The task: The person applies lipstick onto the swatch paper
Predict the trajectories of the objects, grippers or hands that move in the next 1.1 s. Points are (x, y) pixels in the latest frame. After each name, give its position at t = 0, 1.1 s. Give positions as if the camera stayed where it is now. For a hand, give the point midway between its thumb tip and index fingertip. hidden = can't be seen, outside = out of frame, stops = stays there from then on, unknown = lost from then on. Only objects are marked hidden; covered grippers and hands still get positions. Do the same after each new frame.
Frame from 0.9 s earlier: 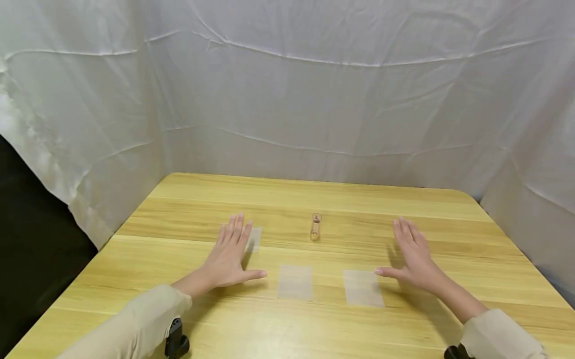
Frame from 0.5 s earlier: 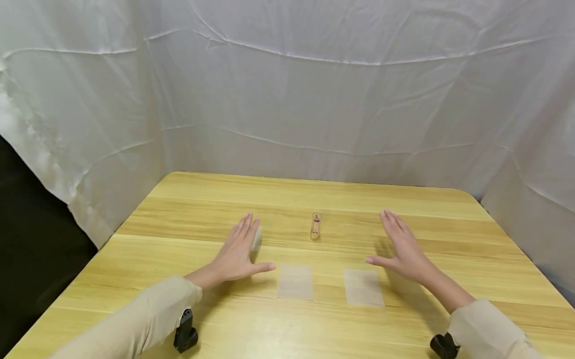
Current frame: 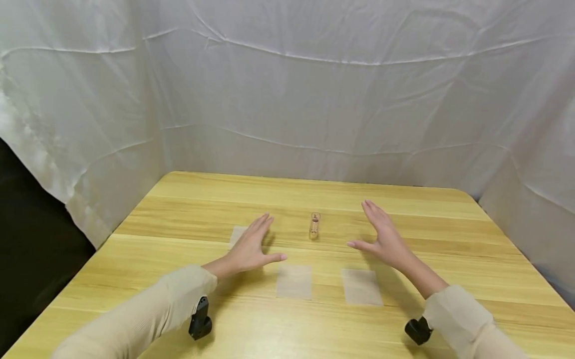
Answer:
left hand: (281, 235) (308, 232)
right hand: (357, 223) (322, 208)

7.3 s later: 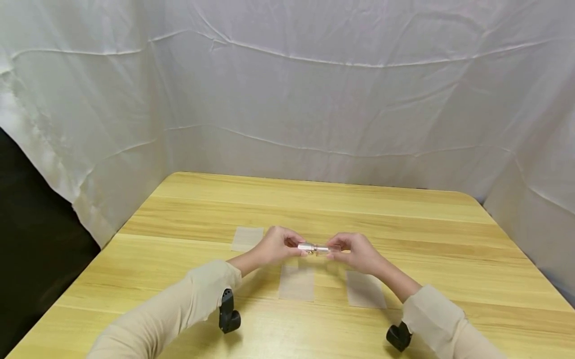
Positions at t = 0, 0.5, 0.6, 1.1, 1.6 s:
gold lipstick tube with red tip: (309, 248) (306, 245) (305, 245) (302, 241) (299, 239)
clear lipstick cap: (330, 249) (334, 248) (335, 248) (337, 238) (339, 231)
left hand: (308, 250) (304, 248) (304, 247) (299, 243) (297, 242)
right hand: (328, 252) (332, 250) (333, 248) (338, 241) (342, 235)

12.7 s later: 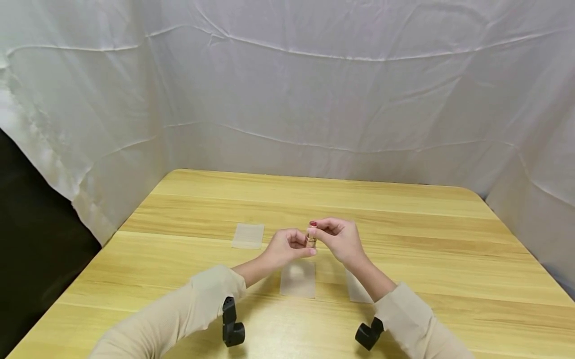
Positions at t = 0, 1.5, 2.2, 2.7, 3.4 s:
gold lipstick tube with red tip: (312, 238) (310, 237) (308, 236) (307, 234) (255, 218)
left hand: (315, 248) (312, 248) (311, 246) (309, 244) (258, 231)
right hand: (312, 229) (310, 231) (308, 229) (307, 227) (291, 213)

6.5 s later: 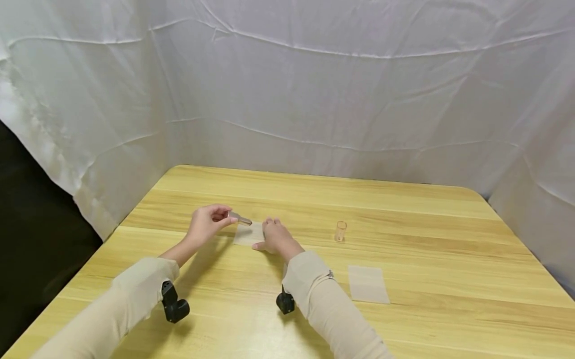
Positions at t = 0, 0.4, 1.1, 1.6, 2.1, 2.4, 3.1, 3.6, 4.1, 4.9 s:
gold lipstick tube with red tip: (238, 218) (241, 219) (248, 219) (249, 220) (247, 220) (247, 222) (241, 225) (238, 229) (235, 231) (233, 227)
left hand: (235, 215) (238, 216) (248, 216) (250, 217) (252, 219) (250, 221) (245, 226) (241, 230) (238, 231) (236, 226)

